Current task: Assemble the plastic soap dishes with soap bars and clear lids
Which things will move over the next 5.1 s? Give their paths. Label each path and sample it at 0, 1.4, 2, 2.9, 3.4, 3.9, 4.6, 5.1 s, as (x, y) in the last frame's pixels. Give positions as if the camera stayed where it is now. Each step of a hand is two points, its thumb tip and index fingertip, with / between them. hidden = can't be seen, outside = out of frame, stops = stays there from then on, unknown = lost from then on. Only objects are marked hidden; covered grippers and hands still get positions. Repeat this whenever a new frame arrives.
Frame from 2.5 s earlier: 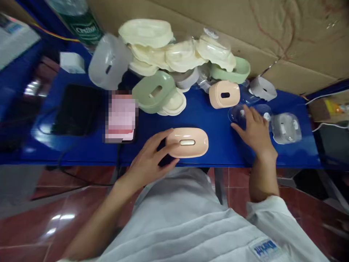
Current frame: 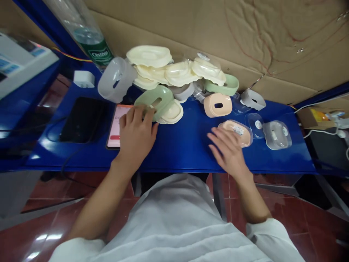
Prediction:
green soap dish: (155, 102) (190, 146) (187, 146) (181, 152) (180, 154) (221, 138) (251, 132) (251, 132)
cream soap dish base: (171, 112) (189, 148) (185, 147) hidden hidden hidden hidden hidden
clear lid with sticker: (255, 125) (255, 125) (256, 124) (183, 150) (184, 152) (223, 136) (254, 131) (254, 131)
peach soap dish: (218, 105) (218, 105) (218, 105) (218, 105) (218, 105) (218, 105) (218, 105) (202, 130)
left hand: (158, 123)/(159, 106) (179, 160)/(185, 154) (176, 160)/(178, 154) (177, 164)/(171, 135) (177, 165)/(178, 141) (174, 161)/(178, 145) (177, 157)/(184, 146) (194, 146)/(202, 132)
right hand: (212, 146)/(209, 132) (199, 160)/(196, 148) (257, 120)/(261, 115) (183, 162)/(173, 145) (178, 170)/(171, 150) (216, 147)/(219, 129) (230, 125)/(231, 109) (215, 118)/(205, 111)

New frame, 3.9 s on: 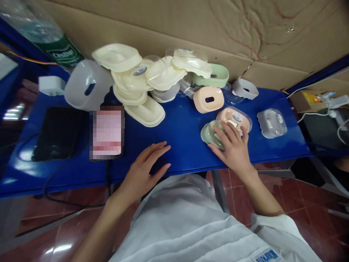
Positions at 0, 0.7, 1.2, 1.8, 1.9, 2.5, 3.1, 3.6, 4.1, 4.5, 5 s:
green soap dish: (215, 134) (246, 123) stops
clear lid with sticker: (218, 132) (249, 121) stops
peach soap dish: (209, 99) (209, 99) (195, 130) (165, 152) (164, 153) (155, 141) (169, 135) (167, 140) (159, 140) (171, 145) (172, 145)
cream soap dish base: (146, 111) (146, 111) (146, 111) (146, 111) (146, 111) (173, 151) (172, 136) (171, 137) (170, 139) (174, 142) hidden
clear lid with sticker: (142, 70) (142, 70) (142, 70) (142, 70) (142, 70) (142, 70) (142, 70) (140, 67) (174, 119) (179, 131) (175, 140)
left hand: (168, 164)/(171, 147) (171, 160)/(177, 147) (187, 146)/(195, 130) (163, 164)/(167, 156) (164, 165)/(168, 157) (160, 157)/(163, 150) (163, 152)/(171, 144) (168, 154)/(170, 139) (167, 152)/(153, 126) (168, 156)/(161, 130) (168, 155)/(161, 132)
right hand: (211, 144)/(212, 125) (223, 119)/(223, 102) (206, 114)/(196, 108) (179, 110)/(169, 99) (168, 113)/(157, 104) (197, 141)/(188, 132) (188, 151)/(177, 138) (148, 80)/(142, 65) (189, 135)/(172, 131) (185, 150)/(183, 132) (185, 158)/(172, 146)

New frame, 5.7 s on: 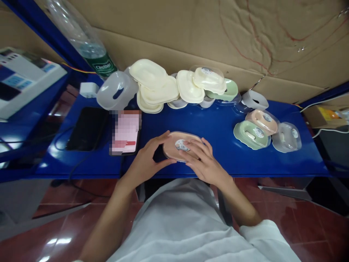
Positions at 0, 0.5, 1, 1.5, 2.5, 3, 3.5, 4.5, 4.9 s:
peach soap dish: (182, 147) (202, 149) (263, 156) (272, 151) (281, 145) stops
clear lid with sticker: (183, 145) (204, 147) (266, 154) (276, 149) (282, 146) (286, 144) stops
translucent gray soap dish: (255, 100) (255, 100) (255, 100) (255, 100) (257, 91) (179, 146) (172, 147) (174, 144) (175, 145)
cream soap dish base: (210, 82) (210, 82) (210, 82) (210, 82) (210, 82) (210, 82) (210, 82) (210, 82) (205, 77)
left hand: (177, 160)/(171, 138) (175, 157)/(175, 136) (175, 155)/(177, 143) (175, 155)/(177, 145) (174, 154)/(178, 143) (175, 153)/(166, 136) (176, 160)/(169, 141) (172, 158)/(172, 147) (172, 159)/(173, 148)
right hand: (189, 162)/(178, 155) (206, 162)/(207, 146) (264, 168)/(275, 155) (263, 157)/(286, 147) (255, 94)/(259, 94) (228, 113)/(226, 103) (237, 107)/(243, 96) (225, 98)/(223, 92) (218, 87)/(217, 83)

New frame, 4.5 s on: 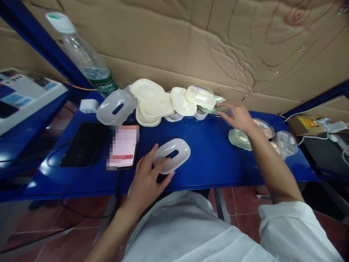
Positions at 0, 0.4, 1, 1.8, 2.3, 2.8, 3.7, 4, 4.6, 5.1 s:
translucent gray soap dish: (172, 156) (173, 157) (164, 150) (186, 165) (185, 166) (181, 165) (180, 163) (177, 163) (179, 165) (254, 130)
cream soap dish base: (201, 98) (199, 94) (190, 158) (186, 165) (184, 166) (181, 165) (181, 163) (179, 163) hidden hidden
clear lid with sticker: (200, 92) (200, 92) (200, 92) (200, 92) (200, 92) (192, 98) (188, 110) (178, 160) (180, 162) (258, 127)
left hand: (170, 170)/(170, 159) (170, 172)/(171, 160) (155, 169)/(158, 156) (179, 182)/(183, 169) (177, 182)/(181, 159) (174, 180)/(177, 159) (175, 180)/(169, 153) (174, 181)/(161, 149) (175, 180)/(169, 151) (172, 177)/(172, 153)
right hand: (218, 112)/(215, 107) (211, 102)/(210, 99) (207, 166)/(199, 161) (201, 179)/(200, 158) (203, 148)/(197, 130) (190, 102)/(193, 91) (187, 127)/(186, 106) (188, 176)/(180, 161) (186, 177)/(179, 163) (252, 136)/(266, 123)

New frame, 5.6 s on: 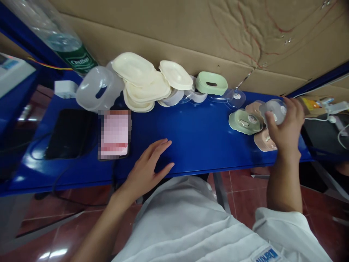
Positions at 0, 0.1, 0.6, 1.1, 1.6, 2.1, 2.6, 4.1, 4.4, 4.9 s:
translucent gray soap dish: (274, 114) (281, 115) stops
clear lid with sticker: (275, 111) (283, 112) stops
clear lid with sticker: (236, 98) (236, 98) (226, 101) (197, 118) (197, 118) (197, 118) (211, 125) (175, 139) (173, 144) (177, 129)
cream soap dish base: (176, 75) (176, 75) (176, 75) (176, 75) (179, 77) (174, 153) (177, 147) (174, 144) stops
left hand: (170, 162)/(171, 142) (170, 162)/(171, 142) (170, 162)/(173, 146) (171, 161)/(174, 149) (168, 163)/(173, 148) (166, 169)/(170, 164) (169, 160)/(169, 138) stops
right hand: (264, 113)/(278, 99) (250, 109)/(255, 98) (223, 106)/(225, 102) (201, 115)/(197, 110) (183, 95)/(181, 89) (197, 142)/(191, 124) (205, 139)/(208, 121) (182, 157)/(172, 151) (182, 157)/(170, 152) (187, 143)/(178, 135)

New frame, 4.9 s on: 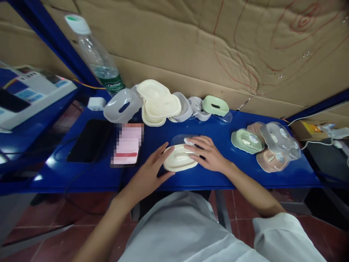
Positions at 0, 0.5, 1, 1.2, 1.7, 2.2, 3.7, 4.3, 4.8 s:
clear lid with sticker: (185, 143) (213, 131) (213, 131) (213, 131) (213, 131) (213, 131) (190, 147) (190, 147) (195, 145)
cream soap dish base: (181, 158) (179, 149) (168, 140) (168, 146) (173, 153) (179, 144) (185, 150) (185, 149) (190, 149)
green soap dish: (215, 106) (217, 106) (171, 160) (169, 165) (164, 174) (147, 167) (183, 150) (184, 149) (188, 148)
left hand: (172, 170)/(174, 149) (162, 164)/(168, 157) (157, 158)/(161, 151) (159, 162)/(162, 157) (167, 178)/(161, 164) (145, 187)/(147, 183) (175, 163)/(166, 137) (175, 162)/(173, 140) (175, 160)/(172, 139)
right hand: (192, 158)/(184, 149) (215, 115)/(214, 108) (179, 175)/(175, 164) (182, 165)/(175, 149) (184, 160)/(178, 148) (189, 149)/(186, 141) (184, 161)/(179, 139) (186, 161)/(178, 141) (191, 160)/(183, 139)

